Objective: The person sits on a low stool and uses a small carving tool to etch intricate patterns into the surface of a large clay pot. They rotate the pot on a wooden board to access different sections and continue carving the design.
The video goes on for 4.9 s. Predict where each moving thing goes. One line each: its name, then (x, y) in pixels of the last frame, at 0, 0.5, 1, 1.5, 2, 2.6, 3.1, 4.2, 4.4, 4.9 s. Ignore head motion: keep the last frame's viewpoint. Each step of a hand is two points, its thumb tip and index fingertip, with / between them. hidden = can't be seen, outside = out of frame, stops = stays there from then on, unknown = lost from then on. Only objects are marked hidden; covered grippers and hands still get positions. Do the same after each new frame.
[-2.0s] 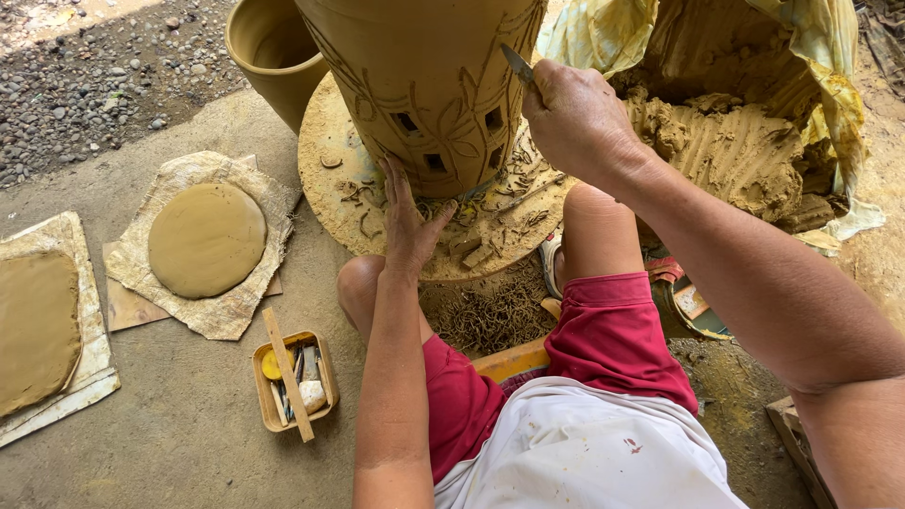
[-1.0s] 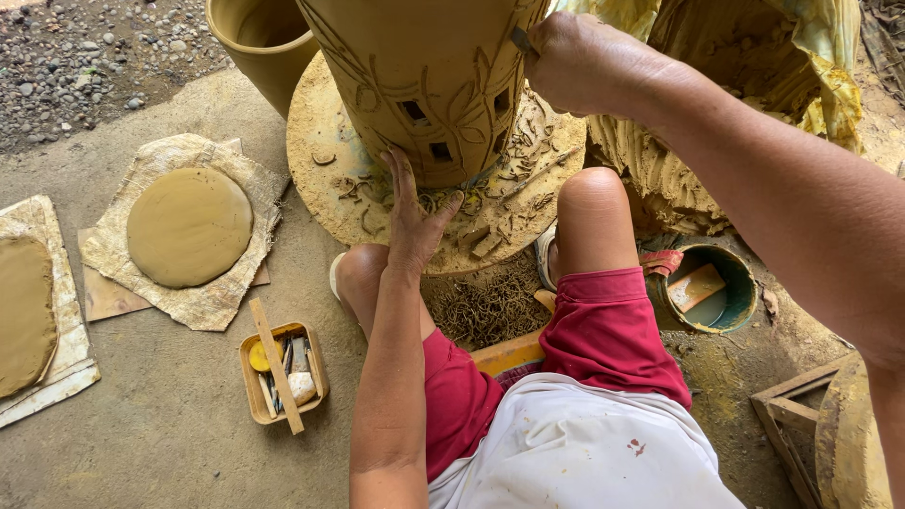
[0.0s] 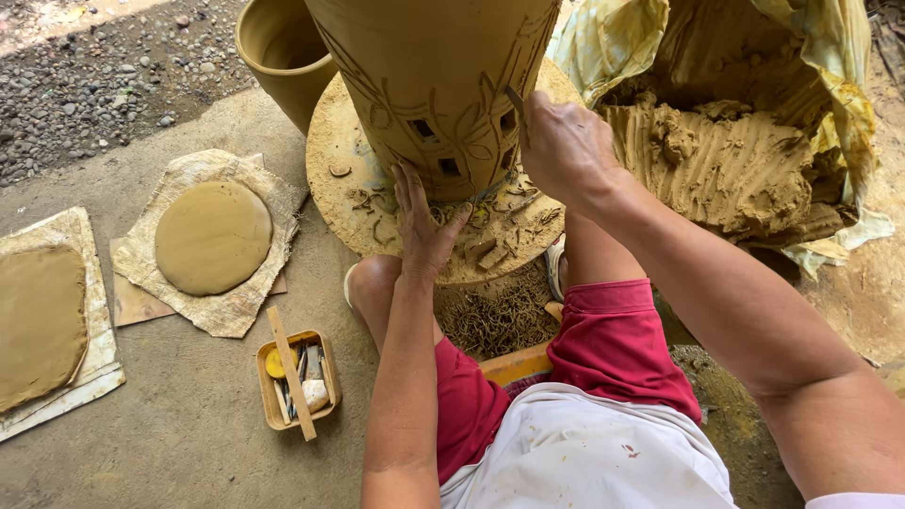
small metal carving knife: (518, 103) (539, 118) (528, 119) (523, 121) (517, 114) (505, 111) (517, 130) (542, 76) (541, 74) (535, 67)
left hand: (470, 208)/(402, 158) (468, 212)/(399, 157) (461, 207)/(395, 159) (456, 198)/(392, 157) (455, 197)/(391, 154) stops
right hand: (535, 118)/(540, 134) (552, 123)/(549, 144) (539, 123)/(535, 144) (533, 125)/(532, 140) (522, 121)/(529, 142) (505, 116)/(513, 138) (526, 130)/(525, 154) (556, 77)/(555, 106) (554, 74)/(554, 103) (540, 64)/(545, 91)

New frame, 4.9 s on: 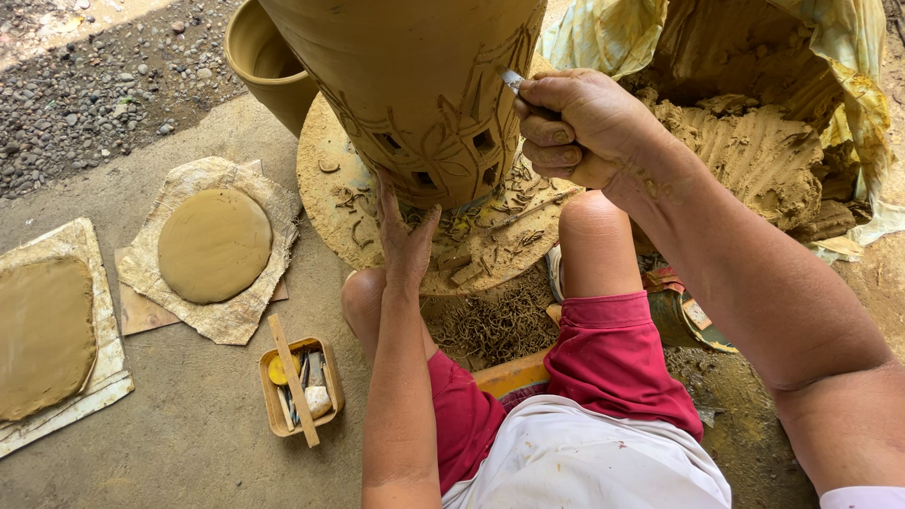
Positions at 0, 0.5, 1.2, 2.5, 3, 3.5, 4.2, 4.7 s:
small metal carving knife: (516, 85) (504, 81) (529, 136) (548, 262) (544, 256) (537, 243) (488, 191) (484, 185)
large carved clay pot: (417, 85) (421, 91) (420, 89) (411, 98) (424, 104) (429, 111) (434, 130) (434, 130)
left hand: (442, 209)/(382, 168) (447, 211)/(385, 169) (444, 212)/(371, 177) (421, 249)/(374, 242) (468, 198)/(428, 157) (448, 155)/(385, 112) (478, 291)/(425, 232) (480, 293)/(439, 238)
right hand: (522, 82)/(528, 110) (507, 76)/(512, 106) (552, 143)/(548, 170) (558, 263)/(555, 282) (551, 253)/(549, 275) (539, 248)/(539, 261) (494, 204)/(497, 205) (492, 199)/(496, 201)

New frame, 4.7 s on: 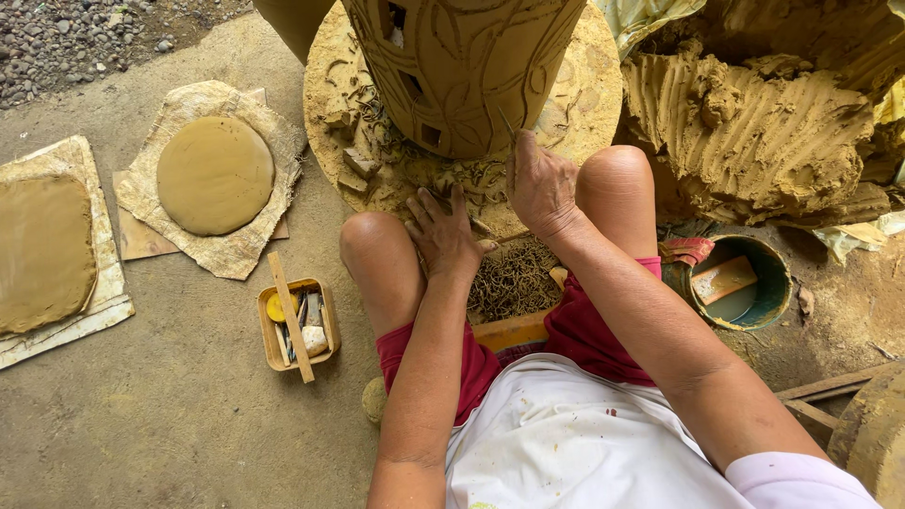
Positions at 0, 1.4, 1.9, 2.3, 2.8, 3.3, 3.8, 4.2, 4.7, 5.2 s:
small metal carving knife: (511, 131) (510, 126) (511, 128) (512, 129) (527, 123) (526, 124) (524, 120) (528, 116) (531, 113) (529, 108)
right hand: (518, 147)/(522, 150) (514, 138)/(520, 145) (516, 144)/(522, 149) (517, 148)/(524, 152) (518, 149)/(524, 154) (517, 152)/(523, 156) (526, 138)/(533, 140) (527, 135)/(532, 135) stops

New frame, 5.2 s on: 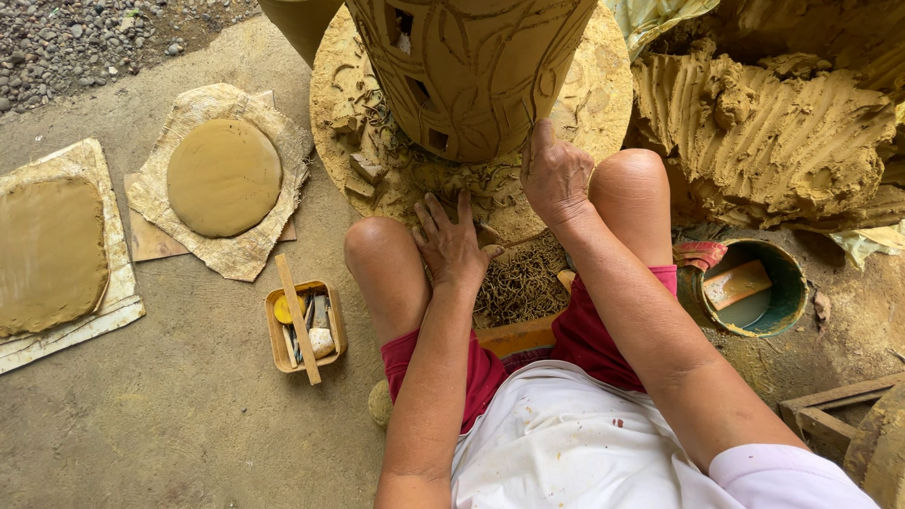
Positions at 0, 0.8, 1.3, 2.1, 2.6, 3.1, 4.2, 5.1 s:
small metal carving knife: (534, 113) (540, 127) (539, 144) (537, 139) (543, 141) (537, 135) (532, 155) (540, 122)
left hand: (499, 254)/(462, 192) (497, 253)/(463, 194) (493, 253)/(460, 192) (500, 256)/(457, 194) (454, 176)/(371, 119) (466, 178)/(392, 108) (455, 179)/(390, 106) (468, 163)/(394, 101)
right hand: (531, 133)/(539, 140) (541, 147)/(547, 146) (542, 157)/(543, 167) (545, 146)/(543, 165) (554, 144)/(549, 160) (543, 134)/(544, 155) (539, 155)/(532, 173) (549, 124)/(545, 148)

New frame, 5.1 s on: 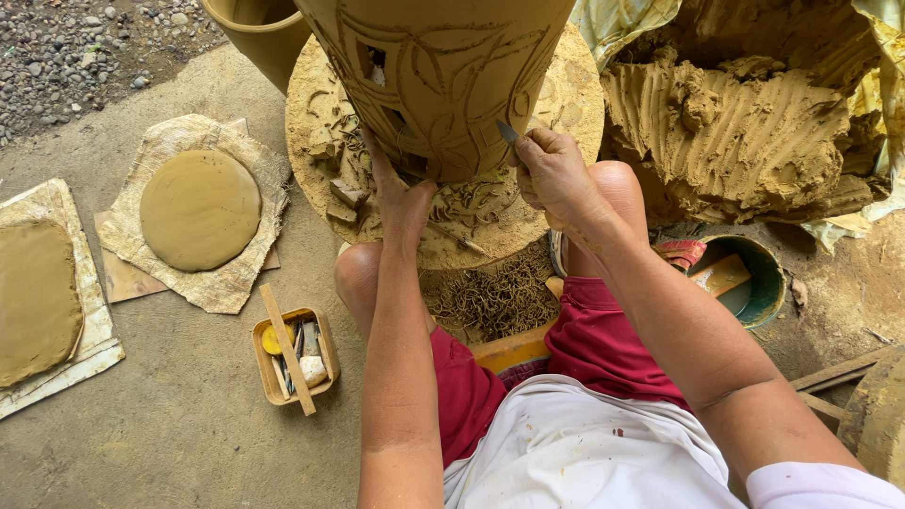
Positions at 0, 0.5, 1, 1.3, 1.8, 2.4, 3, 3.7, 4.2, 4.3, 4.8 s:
small metal carving knife: (509, 136) (504, 128) (493, 136) (485, 142) (513, 142) (518, 130) (519, 127) (519, 112) stops
large carved clay pot: (441, 76) (448, 80) (453, 86) (453, 88) (446, 78) (445, 73) (450, 75) (450, 79) (453, 91) stops
left hand: (443, 179)/(363, 123) (451, 184)/(374, 137) (463, 177)/(363, 133) (451, 180)/(364, 133) (431, 190)/(360, 122) (443, 182)/(365, 123) (449, 179)/(368, 125) (450, 172)/(371, 126) (455, 171)/(372, 122) (457, 164)/(371, 124) (450, 174)/(370, 127)
right hand: (519, 137)/(516, 160) (506, 127)/(513, 149) (491, 126)/(496, 147) (486, 127)/(482, 148) (526, 157)/(524, 175) (531, 146)/(539, 151) (525, 142)/(538, 152) (529, 135)/(534, 138) (537, 144)/(543, 136) (532, 143)/(541, 134) (528, 144)/(538, 120)

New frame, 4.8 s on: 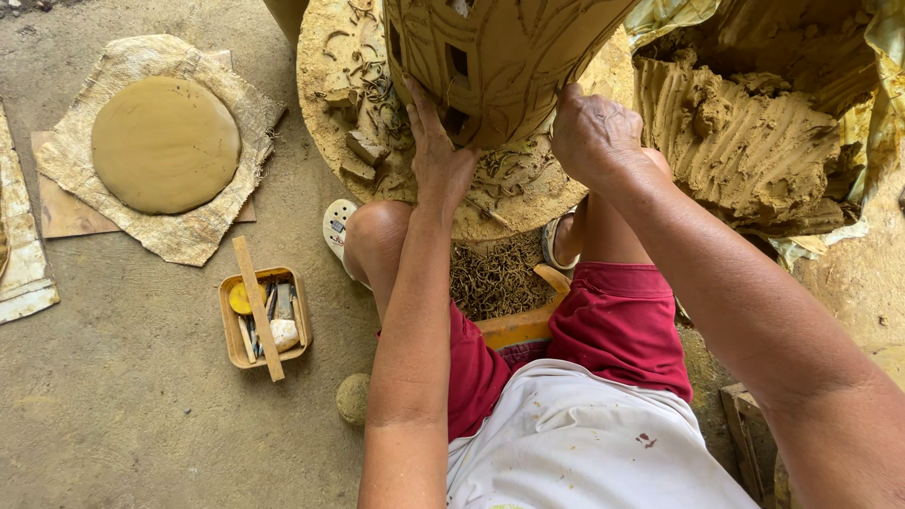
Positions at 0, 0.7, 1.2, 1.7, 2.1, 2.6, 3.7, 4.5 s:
small metal carving knife: (560, 92) (556, 98) (566, 118) (563, 113) (559, 107) (557, 98) (544, 108) (554, 103)
left hand: (479, 143)/(403, 78) (485, 145)/(407, 76) (476, 156)/(414, 78) (472, 160)/(414, 81) (472, 160)/(414, 79) (474, 161)/(411, 84) (485, 156)/(416, 79) (484, 165)/(422, 89)
right hand: (565, 124)/(578, 100) (572, 121)/(579, 98) (573, 142)/(584, 148) (571, 140)/(578, 140) (571, 126)/(575, 125) (564, 121)/(569, 123) (554, 133)/(564, 139) (558, 122)/(571, 132)

